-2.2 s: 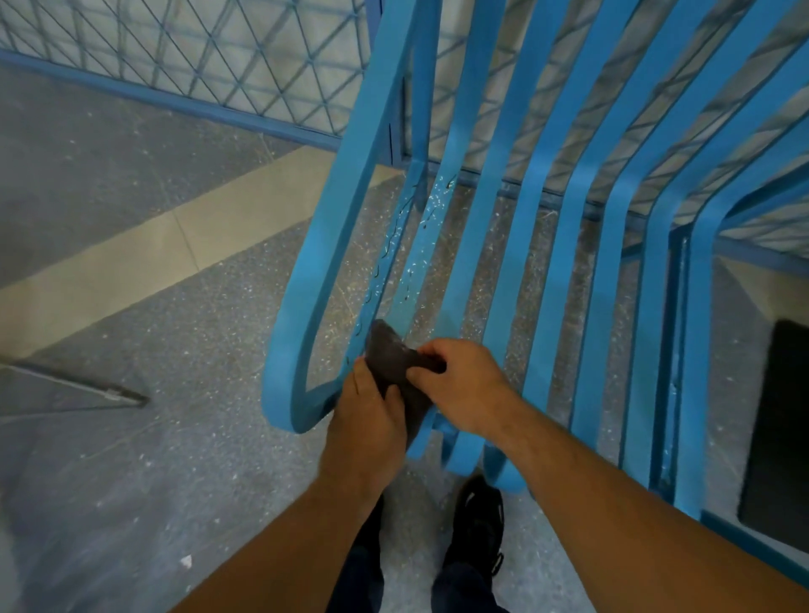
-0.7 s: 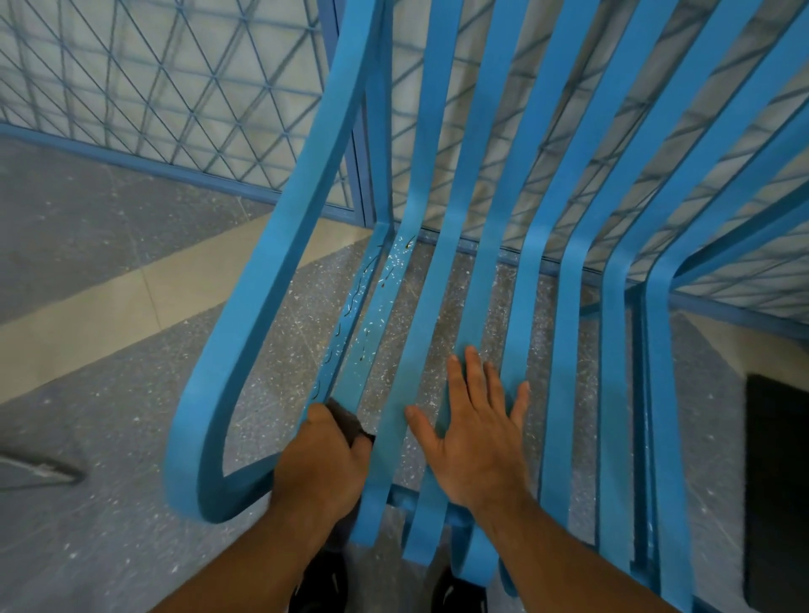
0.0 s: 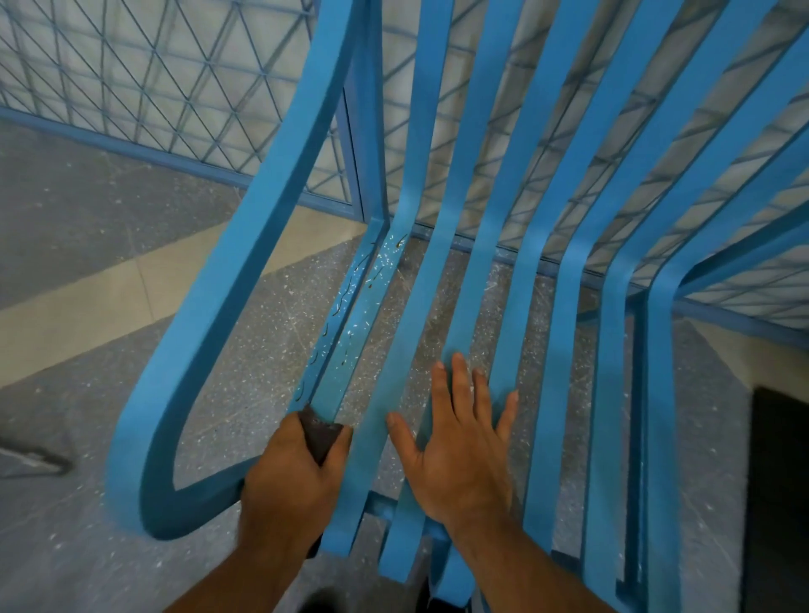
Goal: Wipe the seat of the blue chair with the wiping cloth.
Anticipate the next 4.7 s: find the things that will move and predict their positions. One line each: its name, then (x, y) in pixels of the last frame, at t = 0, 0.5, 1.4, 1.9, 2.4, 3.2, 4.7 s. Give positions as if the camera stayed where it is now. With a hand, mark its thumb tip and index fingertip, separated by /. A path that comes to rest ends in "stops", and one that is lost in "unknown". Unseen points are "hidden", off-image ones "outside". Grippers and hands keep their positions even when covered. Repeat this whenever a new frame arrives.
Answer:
dark wiping cloth: (321, 436) (330, 410) (338, 416) (354, 388) (354, 348) (361, 336) (365, 332)
left hand: (350, 428)/(325, 427) (357, 396)/(328, 414) (338, 388)/(321, 419) (354, 360)/(334, 387) (372, 345)/(347, 346) (375, 346)/(343, 327) (381, 323)/(348, 348)
right hand: (395, 411)/(444, 355) (399, 406)/(451, 352) (408, 404)/(455, 355) (408, 403)/(453, 357) (407, 403)/(454, 358) (411, 401)/(454, 360) (455, 325)/(488, 295)

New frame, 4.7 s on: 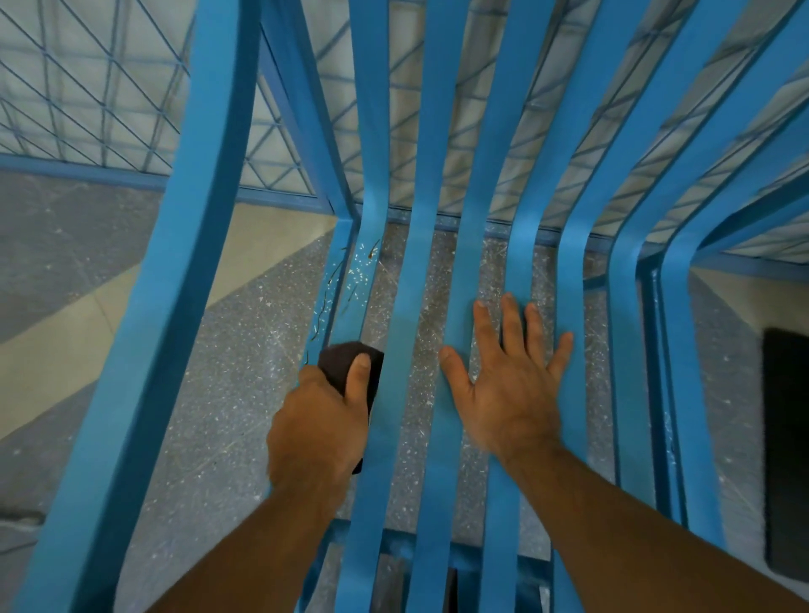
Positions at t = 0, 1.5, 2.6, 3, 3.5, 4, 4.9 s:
dark wiping cloth: (346, 368) (391, 250) (388, 239) (391, 227) (392, 229) (348, 368) (287, 522)
left hand: (362, 357)/(331, 386) (378, 217)/(357, 242) (381, 223)/(363, 243) (375, 201)/(363, 223) (387, 207)/(362, 226) (343, 363)/(330, 364) (287, 532)/(305, 524)
right hand: (447, 347)/(481, 301) (449, 345)/(482, 303) (449, 347)/(481, 306) (449, 349)/(482, 310) (449, 344)/(481, 304) (448, 345)/(483, 299) (309, 570)/(328, 483)

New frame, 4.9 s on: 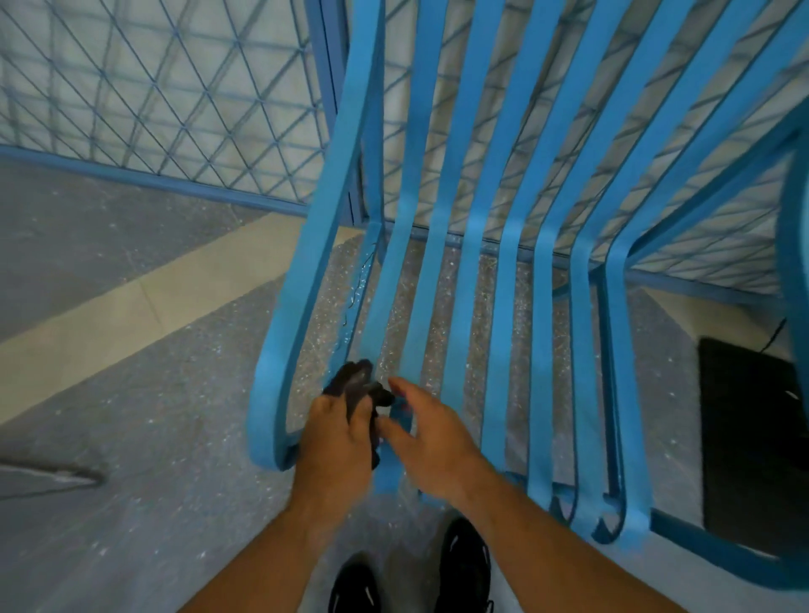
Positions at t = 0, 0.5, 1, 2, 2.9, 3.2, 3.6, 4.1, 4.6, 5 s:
dark wiping cloth: (359, 389) (387, 484) (336, 550) (336, 381) (343, 364) (344, 353) (346, 351) (353, 319) (356, 316) (351, 336)
left hand: (360, 393)/(369, 394) (369, 480)/(395, 471) (330, 526)/(364, 523) (341, 398)/(339, 344) (355, 379)/(342, 366) (352, 358)/(342, 365) (367, 366)/(351, 354) (368, 322)/(354, 333) (372, 319)/(358, 324) (370, 349)/(344, 321)
right hand: (375, 415)/(383, 372) (384, 470)/(377, 457) (322, 523)/(315, 506) (314, 515)/(306, 520) (374, 329)/(399, 302) stops

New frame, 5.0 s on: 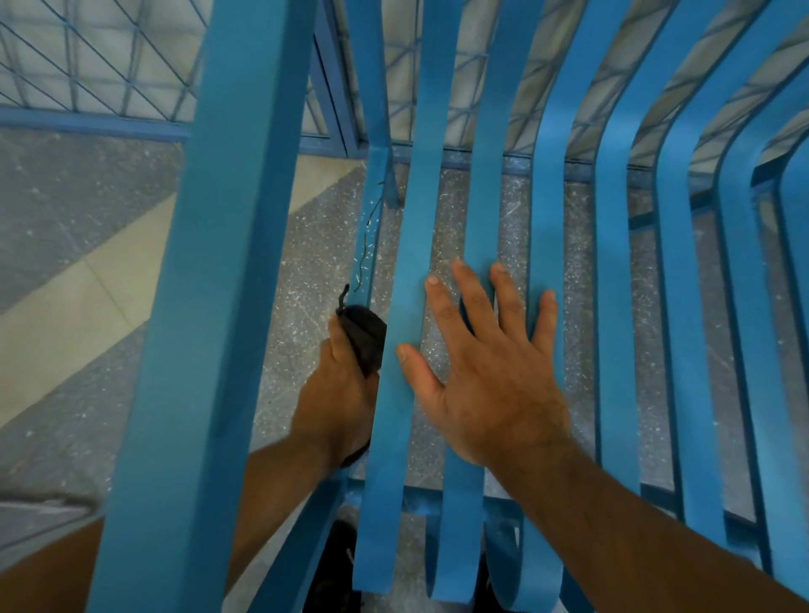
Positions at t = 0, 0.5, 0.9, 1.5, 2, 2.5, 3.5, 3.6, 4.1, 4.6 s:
dark wiping cloth: (364, 337) (366, 314) (366, 300) (376, 262) (370, 271) (372, 291) (373, 273) (374, 243) (374, 250) (376, 243)
left hand: (395, 357)/(350, 313) (398, 322)/(366, 317) (384, 309)/(363, 320) (403, 279)/(343, 235) (398, 274)/(372, 293) (401, 310)/(342, 265) (403, 286)/(351, 252) (402, 246)/(368, 244) (398, 251)/(378, 269) (373, 225)/(376, 250)
right hand: (406, 343)/(437, 278) (406, 341)/(436, 276) (405, 342)/(436, 278) (415, 315)/(446, 262) (426, 243)/(456, 189) (425, 244)/(455, 192) (425, 241)/(456, 193) (426, 240)/(457, 190) (422, 243)/(454, 198) (424, 243)/(454, 201)

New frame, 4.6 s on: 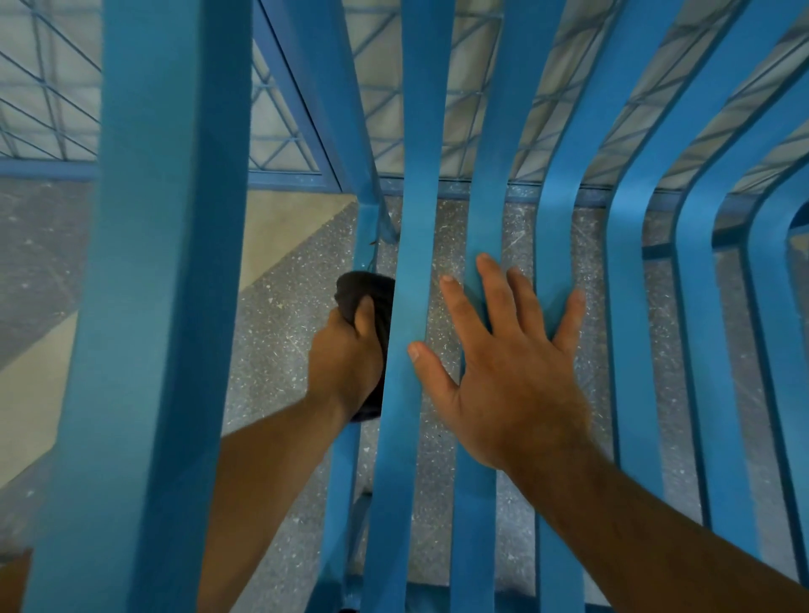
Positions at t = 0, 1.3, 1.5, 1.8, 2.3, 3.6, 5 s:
dark wiping cloth: (369, 310) (376, 228) (376, 225) (377, 251) (379, 218) (383, 270) outside
left hand: (364, 295)/(370, 314) (401, 253)/(361, 222) (387, 227)/(371, 240) (404, 282)/(369, 241) (391, 222)/(364, 214) (390, 273)/(386, 235) outside
right hand: (415, 341)/(449, 279) (417, 343)/(450, 288) (418, 344)/(450, 291) (417, 345)/(450, 289) (418, 341)/(448, 289) (419, 341)/(449, 294) outside/(483, 587)

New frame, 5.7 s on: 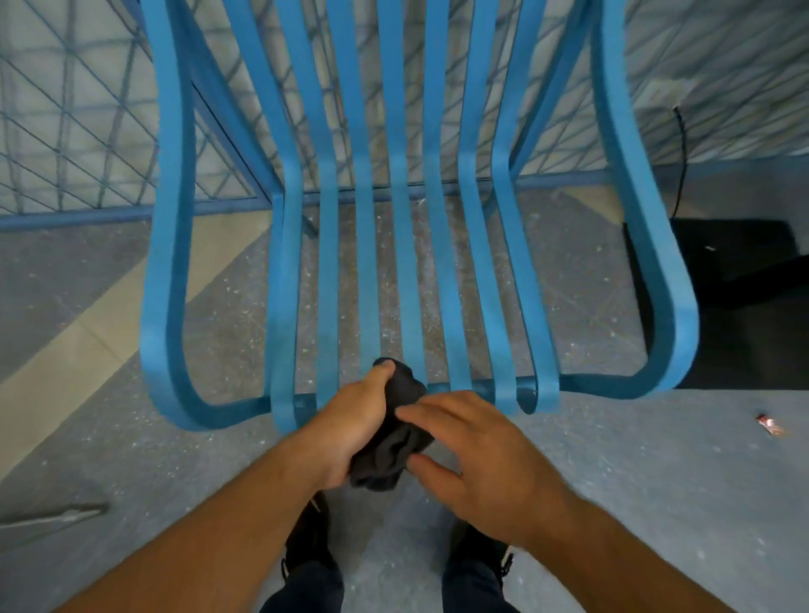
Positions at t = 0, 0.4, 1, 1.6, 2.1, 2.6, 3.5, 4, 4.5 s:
dark wiping cloth: (389, 432) (474, 414) (689, 472) (547, 315) (546, 326) (543, 328) (541, 322) (553, 332) (567, 343)
left hand: (388, 359)/(405, 396) (455, 350)/(456, 410) (540, 313)/(527, 331) (532, 295)/(513, 279) (526, 293)/(513, 275) (536, 289)/(519, 265) (535, 286)/(516, 262) stops
right hand: (409, 456)/(397, 414) (494, 396)/(489, 387) (651, 420)/(660, 439) (536, 332)/(535, 340) (526, 334)/(551, 321) (522, 340)/(524, 355) (528, 330)/(536, 329) unknown

